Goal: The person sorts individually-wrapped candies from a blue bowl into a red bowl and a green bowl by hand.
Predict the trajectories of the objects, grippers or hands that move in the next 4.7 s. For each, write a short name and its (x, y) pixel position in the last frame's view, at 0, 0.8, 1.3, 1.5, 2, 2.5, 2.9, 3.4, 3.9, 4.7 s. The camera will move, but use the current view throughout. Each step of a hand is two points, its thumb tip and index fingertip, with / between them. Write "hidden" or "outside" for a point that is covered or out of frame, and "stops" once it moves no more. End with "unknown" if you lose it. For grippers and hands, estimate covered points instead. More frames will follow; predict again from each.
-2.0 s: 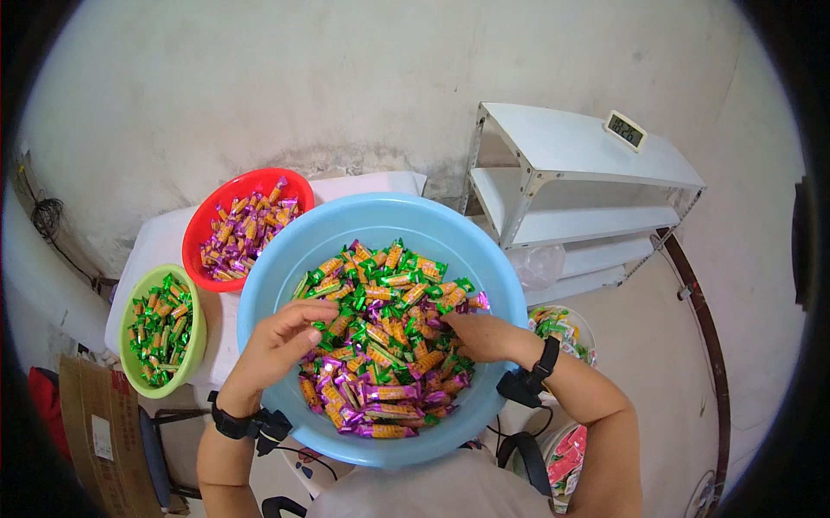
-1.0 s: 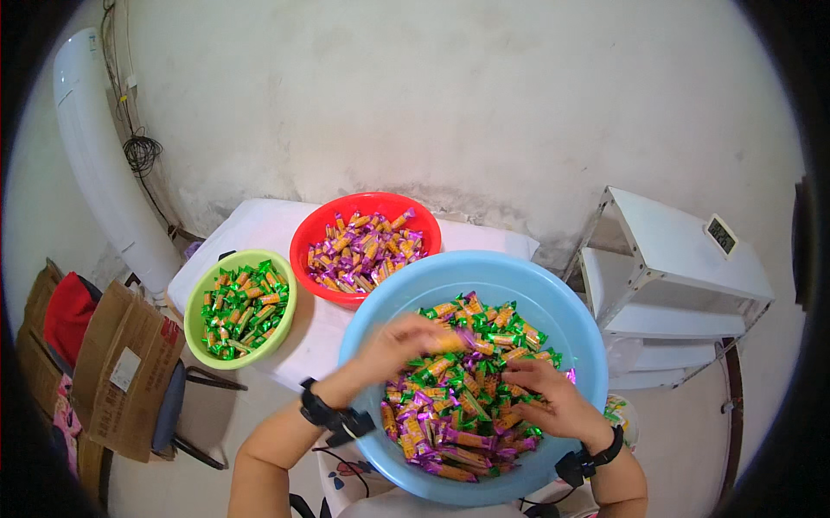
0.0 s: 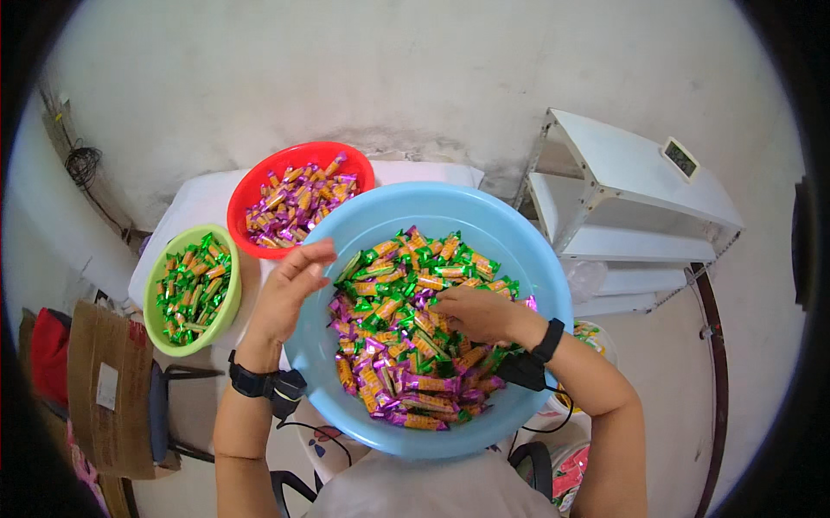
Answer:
purple-wrapped candy: hidden (370, 323) (271, 214) hidden hidden hidden hidden hidden hidden hidden
purple-wrapped candy: hidden hidden hidden hidden (373, 376) (279, 253) hidden hidden hidden hidden
purple-wrapped candy: hidden hidden hidden hidden hidden hidden hidden hidden (371, 389) (367, 357)
left hand: (318, 264)/(327, 245) (355, 334)/(362, 307) (272, 220)/(273, 204) (273, 206)/(270, 196) (341, 345)/(351, 322) (279, 268)/(278, 246) (261, 219)/(258, 208) (291, 336)/(296, 316) (349, 384)/(357, 358) (354, 374)/(361, 341)
right hand: (454, 326)/(436, 312) (390, 317)/(393, 311) (410, 414)/(399, 394) (413, 412)/(406, 391) (404, 403)/(396, 391) (413, 370)/(400, 344) (426, 374)/(415, 354) (398, 419)/(378, 407) (391, 393)/(390, 385) (388, 366)/(383, 362)

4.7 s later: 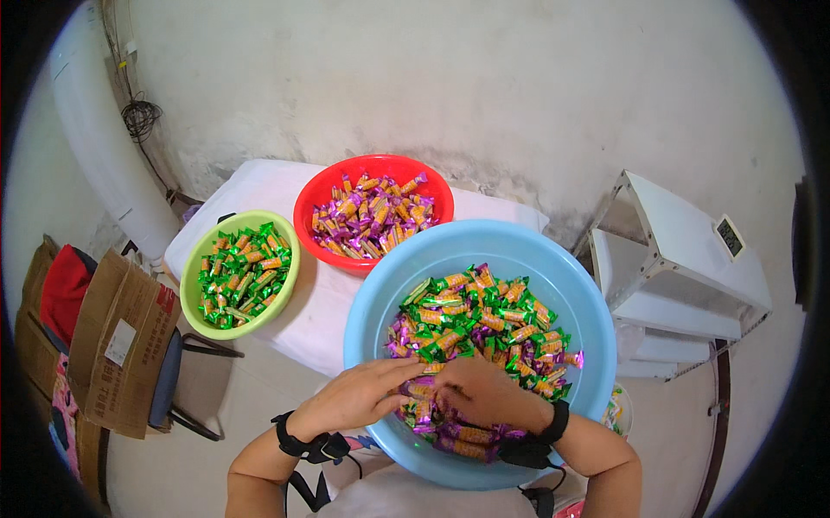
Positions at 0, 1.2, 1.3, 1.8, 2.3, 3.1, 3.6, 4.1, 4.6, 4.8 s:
purple-wrapped candy: hidden (466, 436) (465, 434) (458, 429) (434, 371) hidden hidden hidden hidden hidden
purple-wrapped candy: hidden hidden hidden hidden hidden (463, 418) (342, 255) (360, 248) stops
purple-wrapped candy: hidden hidden hidden hidden hidden hidden hidden (483, 417) (478, 405) (475, 399)
left hand: (409, 399)/(424, 369) (383, 333)/(399, 309) (393, 387)/(412, 364) (440, 437)/(452, 418) (399, 374)/(406, 363) (397, 360)/(414, 342) (326, 276)/(331, 258) (339, 270)/(343, 247) (448, 424)/(467, 403) (446, 404)/(461, 391)
right hand: (443, 396)/(437, 392) (485, 456)/(489, 442) (480, 456)/(486, 438) (469, 446)/(479, 426) (463, 454)/(461, 433) (472, 434)/(471, 420) (485, 412)/(480, 389) (497, 420)/(500, 404) (470, 425)/(478, 408) (469, 418)/(475, 392)

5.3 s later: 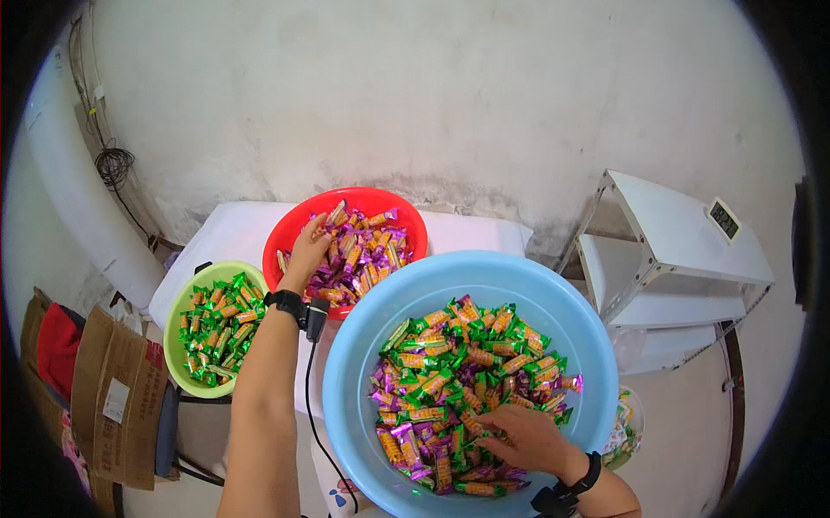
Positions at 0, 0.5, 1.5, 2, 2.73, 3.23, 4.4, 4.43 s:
left hand: (329, 235)/(328, 220) (322, 321)/(332, 302) (373, 357)/(377, 329) (283, 258)/(281, 247) (403, 454)/(418, 433) (410, 461)/(430, 443) (328, 337)/(335, 316) (332, 356)/(340, 334)
right hand: (482, 442)/(480, 420) (514, 468)/(514, 455) (495, 466)/(491, 444) (489, 497)/(489, 474) (490, 478)/(489, 463) (447, 464)/(443, 451) (428, 480)/(415, 462) (427, 479)/(416, 462)

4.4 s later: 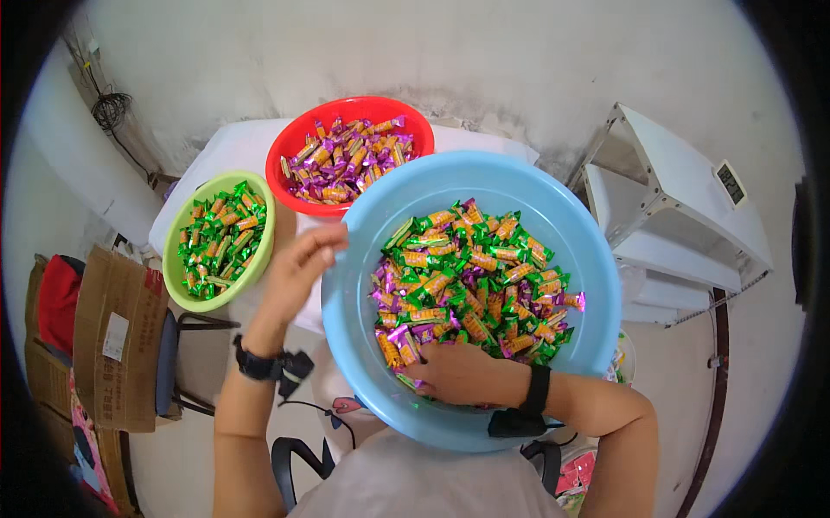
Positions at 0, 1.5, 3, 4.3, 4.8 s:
purple-wrapped candy: hidden hidden (430, 335) (316, 192) (334, 193)
left hand: (332, 249)/(341, 227) (346, 232)/(356, 208) (289, 178)/(288, 167) (300, 197)/(308, 188) (304, 192)/(306, 176)
right hand: (425, 393)/(414, 373) (439, 384)/(434, 371) (457, 363)/(441, 342) (438, 361)/(420, 340) (428, 389)/(408, 371)

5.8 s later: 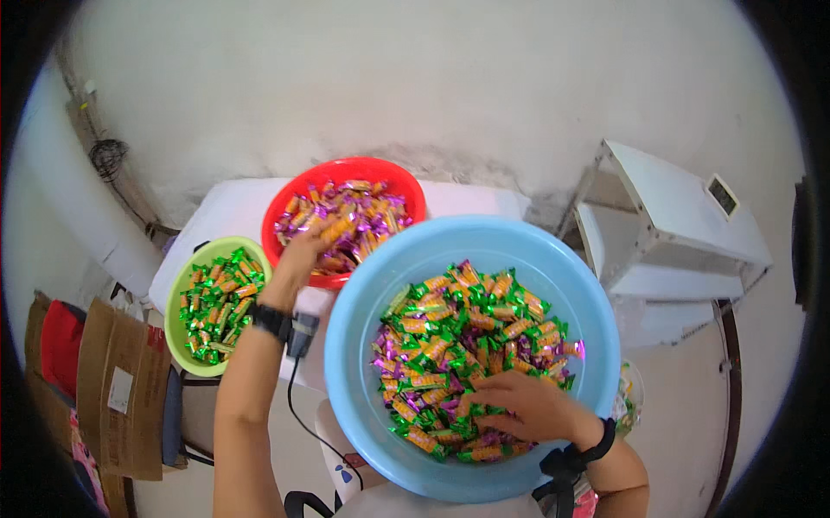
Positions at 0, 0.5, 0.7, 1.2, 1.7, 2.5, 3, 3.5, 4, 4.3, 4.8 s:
purple-wrapped candy: hidden (516, 393) (509, 392) (488, 387) hidden hidden hidden hidden hidden hidden hidden
purple-wrapped candy: hidden hidden hidden hidden hidden (510, 383) (331, 205) hidden hidden hidden hidden
purple-wrapped candy: hidden hidden hidden hidden hidden hidden hidden hidden (492, 415) (435, 328) hidden
left hand: (333, 238)/(341, 217) (330, 244)/(339, 228) (386, 340)/(400, 313) (467, 385)/(485, 370) (329, 196)/(326, 188) (495, 400)/(512, 362) (330, 207)/(331, 186) (408, 294)/(418, 269) (465, 428)/(487, 397) (416, 343)/(430, 313) (334, 191)/(336, 176)
right hand: (487, 420)/(470, 400) (533, 407)/(526, 388) (523, 403)/(513, 388) (503, 409)/(496, 384) (531, 408)/(527, 390) (534, 378)/(531, 373) (526, 433)/(523, 420) (506, 441)/(498, 430) (522, 403)/(523, 395) (503, 408)/(499, 395) (489, 450)/(480, 441)

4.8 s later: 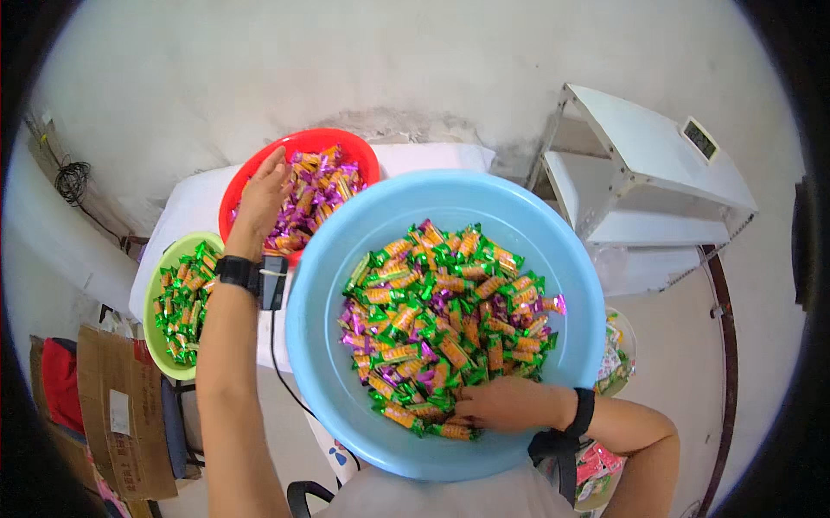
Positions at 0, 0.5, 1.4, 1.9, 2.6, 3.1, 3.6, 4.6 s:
purple-wrapped candy: (460, 418) (445, 376) hidden hidden hidden hidden hidden hidden
purple-wrapped candy: hidden (542, 310) (518, 310) (504, 309) hidden hidden hidden hidden
left hand: (279, 166)/(282, 151) (410, 380)/(427, 348) (299, 180)/(301, 165) (452, 343)/(451, 295) (274, 180)/(271, 171) (285, 274)/(289, 250) (281, 300)/(286, 278) (274, 225)/(275, 210)
right hand: (476, 421)/(465, 412) (475, 380)/(470, 366) (555, 303)/(558, 298) (528, 322)/(530, 301) (492, 330)/(486, 314) (361, 326)/(353, 316) (354, 314)/(350, 309) (352, 348)/(354, 332)

